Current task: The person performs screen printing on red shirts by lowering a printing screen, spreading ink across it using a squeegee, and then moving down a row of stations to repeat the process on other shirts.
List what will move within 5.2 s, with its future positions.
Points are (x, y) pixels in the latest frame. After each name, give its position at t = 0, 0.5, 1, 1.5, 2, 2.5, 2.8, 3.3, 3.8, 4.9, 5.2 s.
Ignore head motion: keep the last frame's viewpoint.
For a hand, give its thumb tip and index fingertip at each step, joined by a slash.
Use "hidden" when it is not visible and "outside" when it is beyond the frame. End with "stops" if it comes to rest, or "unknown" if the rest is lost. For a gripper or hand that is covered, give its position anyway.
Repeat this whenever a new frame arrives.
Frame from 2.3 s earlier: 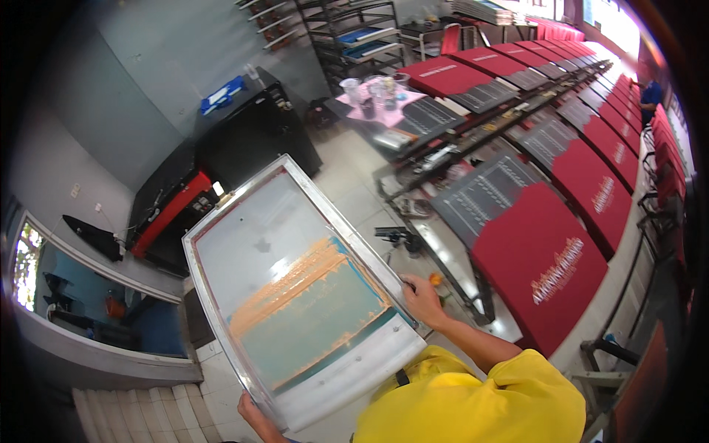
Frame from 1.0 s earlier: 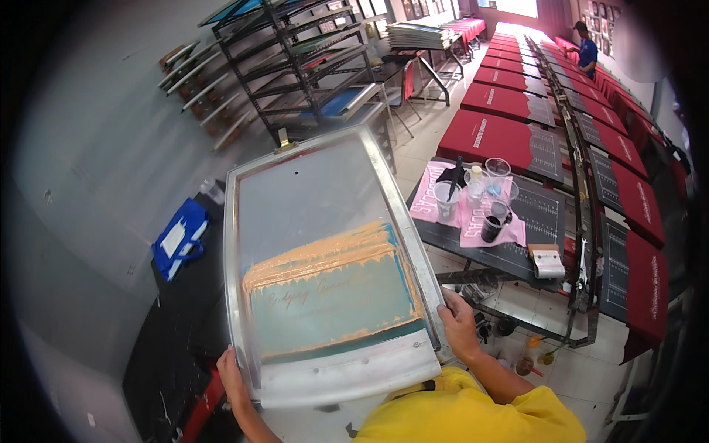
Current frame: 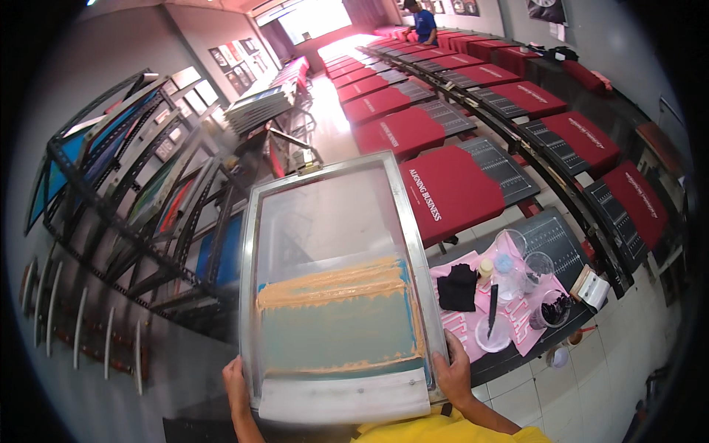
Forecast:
aluminum-framed printing screen: (332, 282) (363, 227) (404, 172) (449, 179) (457, 200) (460, 199) (460, 200) (463, 203) (452, 194) (458, 198) (457, 197)
aluminum-handled squeegee: (345, 395) (342, 315) (363, 239) (385, 218) (387, 225) (393, 225) (394, 225) (393, 228) (389, 211) (438, 194) (445, 189)
left hand: (238, 356)/(250, 361) (279, 266)/(283, 271) (322, 187)/(324, 193) (371, 163)/(373, 172) (388, 165)/(390, 173) (395, 166)/(396, 174) (395, 168)/(392, 175) (397, 172)/(397, 175) (365, 218)/(364, 225) (378, 227)/(368, 234) (377, 223)/(368, 231)
right hand: (436, 353)/(446, 330) (435, 299)/(447, 284) (442, 249)/(454, 240) (448, 265)/(460, 259) (433, 286)/(444, 284) (437, 283)/(449, 281) (439, 285)/(450, 282) (439, 280)/(449, 279) (379, 233)/(388, 218) (440, 209)/(442, 201) (445, 204)/(446, 198)

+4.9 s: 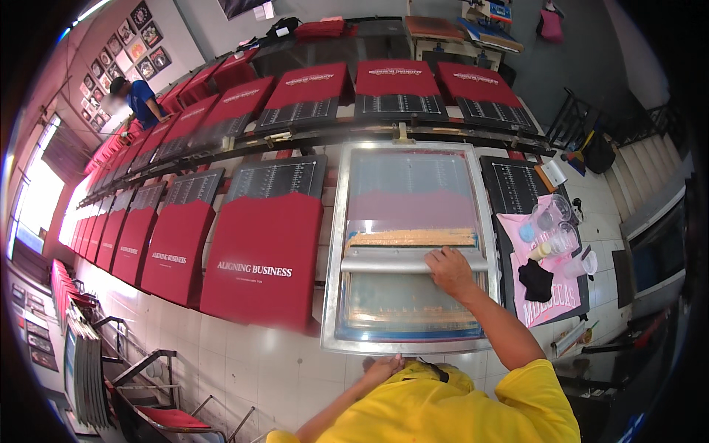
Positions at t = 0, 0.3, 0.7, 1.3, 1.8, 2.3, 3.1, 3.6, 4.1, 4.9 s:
aluminum-handled squeegee: (412, 261) (416, 250) (410, 232) (414, 330) (408, 323) (407, 323) (408, 261) (408, 324) (409, 264) (411, 337)
left hand: (402, 354)/(403, 368) (399, 353)/(403, 367) (396, 355)/(397, 366) (399, 353)/(401, 365) (357, 334)/(362, 318) (347, 332)/(356, 318) (350, 263)/(361, 253) (350, 324)/(359, 312) (351, 270)/(362, 260) (358, 351)/(359, 325)
right hand: (433, 270)/(431, 261) (436, 260)/(434, 255) (427, 246)/(428, 234) (433, 340)/(435, 329) (438, 331)/(436, 321) (459, 335)/(460, 330) (461, 268)/(459, 262) (460, 329)/(459, 320) (463, 272)/(461, 267) (453, 347)/(466, 326)

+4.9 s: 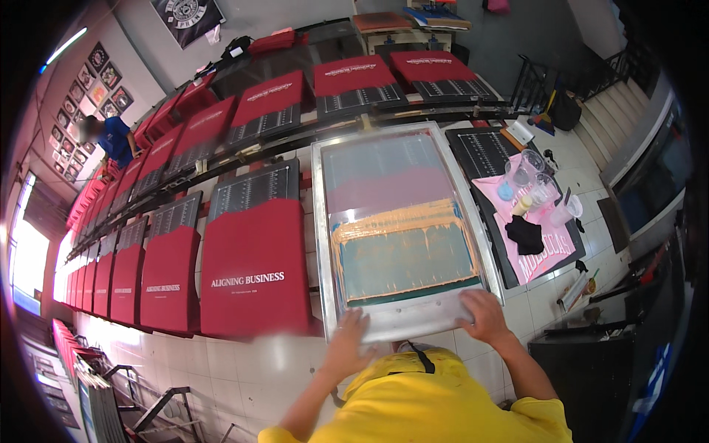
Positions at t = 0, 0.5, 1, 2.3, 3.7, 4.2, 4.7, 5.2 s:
aluminum-framed printing screen: (395, 224) (396, 224) (362, 227) (256, 250) stops
aluminum-handled squeegee: (414, 315) (418, 317) (386, 329) (268, 332) (251, 337) (247, 267) (250, 319) (245, 269)
left hand: (364, 340)/(359, 313) (320, 304)/(324, 305) (283, 308)/(286, 306) (205, 307)/(211, 308) (216, 341)/(220, 327) (208, 277)/(214, 264) (213, 327)/(217, 311) (206, 279)/(214, 268)
right hand: (458, 316)/(466, 292) (494, 257)/(493, 260) (481, 268)/(480, 267) (346, 288)/(350, 284) (301, 343)/(293, 330) (300, 271)/(291, 259) (300, 323)/(291, 308) (299, 271)/(292, 261)

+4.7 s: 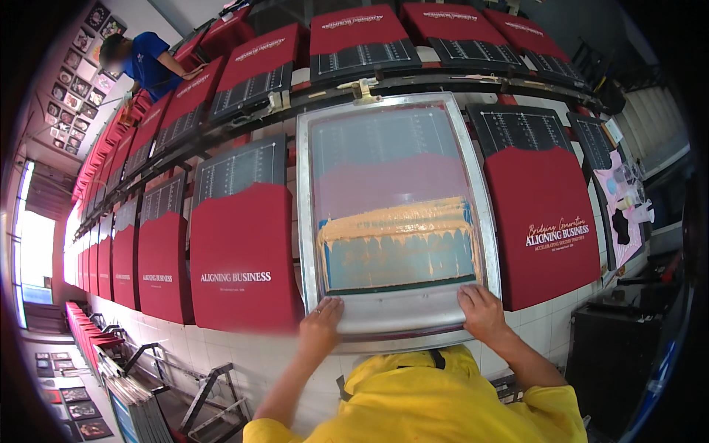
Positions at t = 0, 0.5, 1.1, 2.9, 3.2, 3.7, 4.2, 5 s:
aluminum-framed printing screen: (394, 213) (394, 213) (394, 213) (241, 242) (240, 236) (238, 238) (223, 248) (247, 236)
aluminum-handled squeegee: (400, 310) (391, 244) (404, 324) (262, 324) (260, 317) (261, 317) (242, 326) (236, 273)
left hand: (331, 324)/(340, 303) (319, 260)/(331, 243) (343, 343)/(348, 321) (199, 299)/(205, 299) (197, 292)/(203, 292) (203, 293)/(207, 293) (201, 324)/(208, 320) (254, 336)/(270, 342)
right hand: (469, 307)/(461, 292) (467, 247)/(461, 235) (451, 341)/(460, 314) (344, 292)/(347, 295) (342, 286)/(345, 289) (337, 287)/(340, 289) (274, 329)/(272, 312) (256, 286)/(244, 278)

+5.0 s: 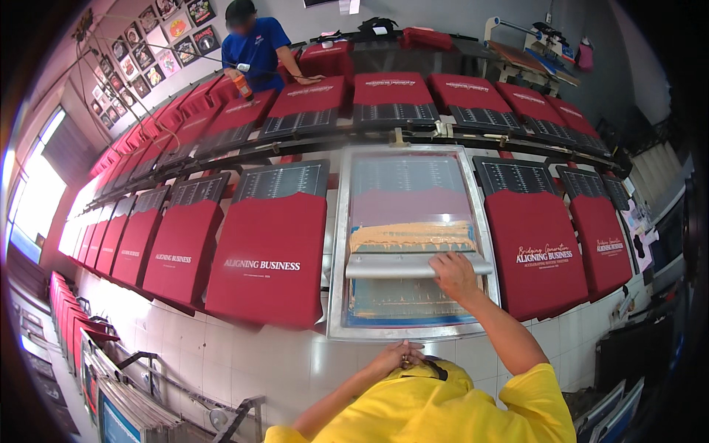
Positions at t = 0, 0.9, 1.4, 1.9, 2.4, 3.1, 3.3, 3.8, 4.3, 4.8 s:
aluminum-handled squeegee: (418, 266) (414, 247) (416, 278) (413, 308) (413, 323) (414, 270) (414, 323) (411, 263) (414, 308) (416, 325)
left hand: (408, 341)/(421, 348) (402, 346)/(409, 357) (403, 344)/(412, 354) (362, 315)/(367, 303) (356, 327)/(366, 310) (354, 279)/(362, 269) (351, 331)/(362, 312) (355, 274)/(363, 258) (355, 316)/(363, 299) (361, 341)/(366, 317)
right hand: (437, 280)/(435, 268) (432, 257)/(431, 246) (440, 291)/(437, 277) (454, 310)/(453, 301) (465, 326)/(464, 320) (466, 276)/(463, 269) (466, 323)/(464, 315) (462, 268)/(460, 261) (467, 309)/(466, 306) (446, 341)/(459, 320)

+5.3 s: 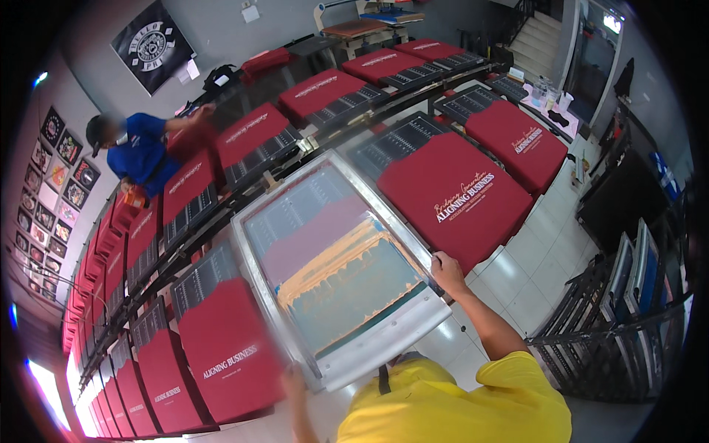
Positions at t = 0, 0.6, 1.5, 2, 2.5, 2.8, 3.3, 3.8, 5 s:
aluminum-framed printing screen: (332, 266) (309, 275) (226, 334) (225, 334) (224, 334) (211, 343) (228, 331) stops
aluminum-handled squeegee: (383, 338) (365, 356) (270, 400) (269, 400) (269, 399) (253, 406) (247, 386) (229, 343) (254, 390)
left hand: (297, 363)/(298, 364) (272, 375)/(278, 373) (210, 403)/(217, 406) (209, 402)/(216, 405) (210, 400)/(214, 400) (232, 423)/(242, 424) (275, 413)/(291, 412) (276, 415)/(285, 420) (270, 414)/(281, 418)
right hand: (435, 258)/(434, 257) (428, 271)/(430, 278) (319, 341)/(328, 345) (321, 342)/(328, 344) (318, 341)/(327, 338) (274, 409)/(258, 394) (262, 387)/(252, 381) (245, 345)/(235, 340) (266, 389)/(259, 381)

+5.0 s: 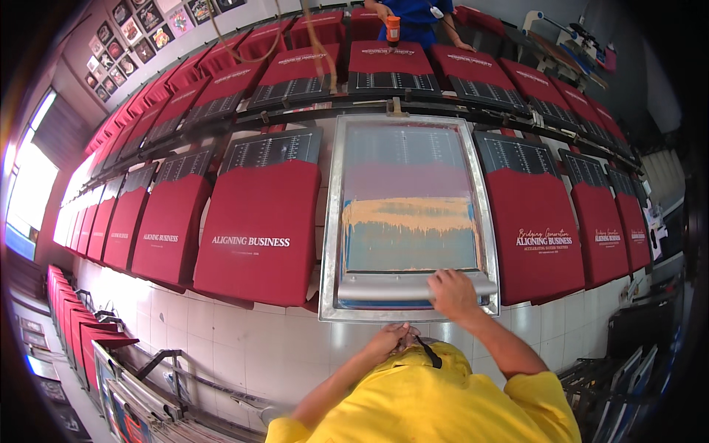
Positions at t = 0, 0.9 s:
aluminum-handled squeegee: (415, 288) (408, 303)
left hand: (408, 324)/(416, 333) (346, 306)/(356, 292)
right hand: (435, 293)/(435, 280) (460, 311)/(461, 304)

